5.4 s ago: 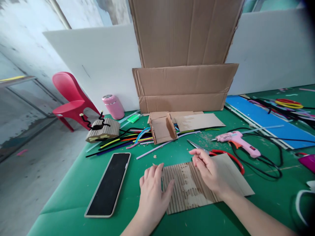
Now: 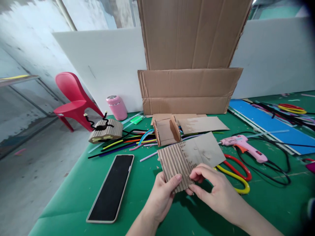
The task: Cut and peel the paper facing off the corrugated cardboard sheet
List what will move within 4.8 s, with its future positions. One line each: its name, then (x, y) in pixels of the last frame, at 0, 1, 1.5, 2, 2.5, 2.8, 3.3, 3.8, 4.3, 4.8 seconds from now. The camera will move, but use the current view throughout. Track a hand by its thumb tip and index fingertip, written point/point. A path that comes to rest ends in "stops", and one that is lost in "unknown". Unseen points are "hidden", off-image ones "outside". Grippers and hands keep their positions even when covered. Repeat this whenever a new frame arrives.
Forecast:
partly peeled corrugated cardboard sheet: (190, 161) (190, 161) (191, 161) (190, 160) (189, 160) (189, 160) (188, 159) (186, 158) (186, 158) (180, 156)
left hand: (183, 176)/(188, 175) (183, 175)/(189, 173) (184, 175)/(190, 176) (183, 175)/(188, 175) (181, 173)/(187, 172) (182, 174)/(187, 175) (179, 171)/(185, 170) (179, 172)/(185, 175) (181, 173)/(186, 172) (178, 170)/(184, 166)
right hand: (192, 187)/(194, 183) (193, 176)/(191, 171) (197, 168)/(197, 174) (191, 172)/(192, 177) (196, 171)/(196, 171) (192, 176)/(194, 181) (194, 182)/(193, 179) (192, 181)/(187, 179) (193, 178)/(194, 184) (194, 178)/(193, 175)

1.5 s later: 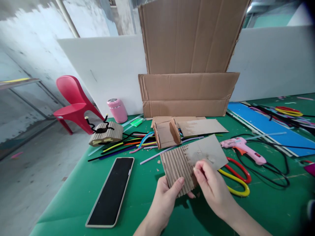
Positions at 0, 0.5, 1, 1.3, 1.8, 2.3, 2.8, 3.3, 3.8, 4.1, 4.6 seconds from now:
partly peeled corrugated cardboard sheet: (191, 163) (190, 162) (189, 162) (189, 162) (188, 161) (186, 160) (186, 160) (180, 158) (180, 161) (181, 163) (188, 165)
left hand: (184, 178)/(190, 178) (184, 178)/(189, 177) (181, 175)/(187, 174) (182, 176)/(187, 177) (180, 173)/(185, 173) (179, 175)/(185, 177) (181, 175)/(186, 174) (178, 172)/(184, 168) (184, 178)/(189, 181) (185, 179)/(188, 183) (190, 182)/(193, 182)
right hand: (197, 171)/(197, 177) (191, 174)/(192, 179) (197, 174)/(196, 174) (192, 179)/(194, 183) (194, 184)/(194, 181) (193, 184)/(187, 181) (193, 180)/(195, 187) (194, 180)/(194, 177) (195, 179)/(194, 179) (193, 177)/(192, 179) (191, 177)/(195, 178)

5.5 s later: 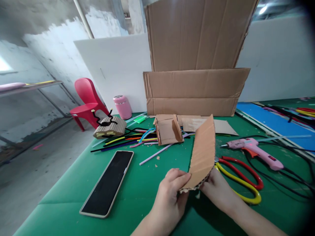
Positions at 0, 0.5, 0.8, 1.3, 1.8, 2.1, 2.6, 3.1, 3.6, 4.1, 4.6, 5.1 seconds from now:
partly peeled corrugated cardboard sheet: (201, 159) (180, 155) (178, 152) (180, 153) (182, 157) (181, 159) (195, 159) (193, 158) (195, 155) (188, 153) stops
left hand: (187, 188)/(195, 177) (179, 171)/(185, 166) (173, 166)/(174, 154) (176, 169)/(181, 160) (187, 176)/(189, 178) (181, 177)/(188, 172) (177, 168)/(183, 164) (183, 174)/(189, 173) (185, 175)/(191, 184) (179, 169)/(183, 166) (179, 170)/(183, 168) (181, 171)/(186, 172)
right hand: (192, 182)/(192, 183) (196, 174)/(199, 181) (203, 162)/(207, 168) (197, 176)/(193, 171) (198, 174)/(195, 177) (204, 179)/(202, 182) (207, 166)/(208, 174) (204, 168)/(214, 176) (194, 176)/(194, 178) (197, 174)/(201, 184) (196, 173)/(191, 170) (196, 176)/(190, 174)

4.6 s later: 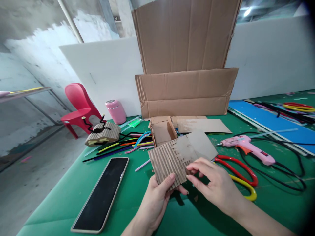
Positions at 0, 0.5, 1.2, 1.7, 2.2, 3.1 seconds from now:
partly peeled corrugated cardboard sheet: (182, 157) (183, 155) (179, 155) (179, 157) (179, 157) (165, 143)
scissors with red and yellow handles: (230, 172) (230, 172) (230, 172) (230, 172) (230, 172) (219, 166)
left hand: (175, 174)/(180, 172) (177, 176)/(182, 176) (175, 176)/(180, 177) (172, 175)/(174, 169) (177, 178)/(181, 174) (157, 166)/(155, 153)
right hand: (193, 176)/(188, 173) (192, 179)/(186, 178) (187, 174)/(186, 177) (216, 177)/(211, 176) (190, 179)/(188, 180) (234, 172)/(228, 163)

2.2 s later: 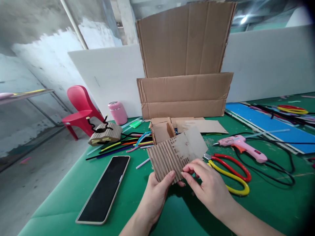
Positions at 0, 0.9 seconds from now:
partly peeled corrugated cardboard sheet: (177, 154) (165, 141)
scissors with red and yellow handles: (223, 169) (215, 163)
left hand: (175, 173)/(179, 169) (157, 162)/(155, 150)
right hand: (187, 173)/(185, 175) (229, 169)/(223, 161)

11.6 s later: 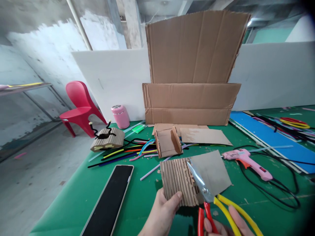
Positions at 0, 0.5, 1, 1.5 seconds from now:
partly peeled corrugated cardboard sheet: (193, 178) (184, 171) (185, 173) (183, 172)
left hand: (183, 192)/(183, 185) (174, 183)/(177, 178) (180, 190)/(183, 183) (181, 192)/(182, 185)

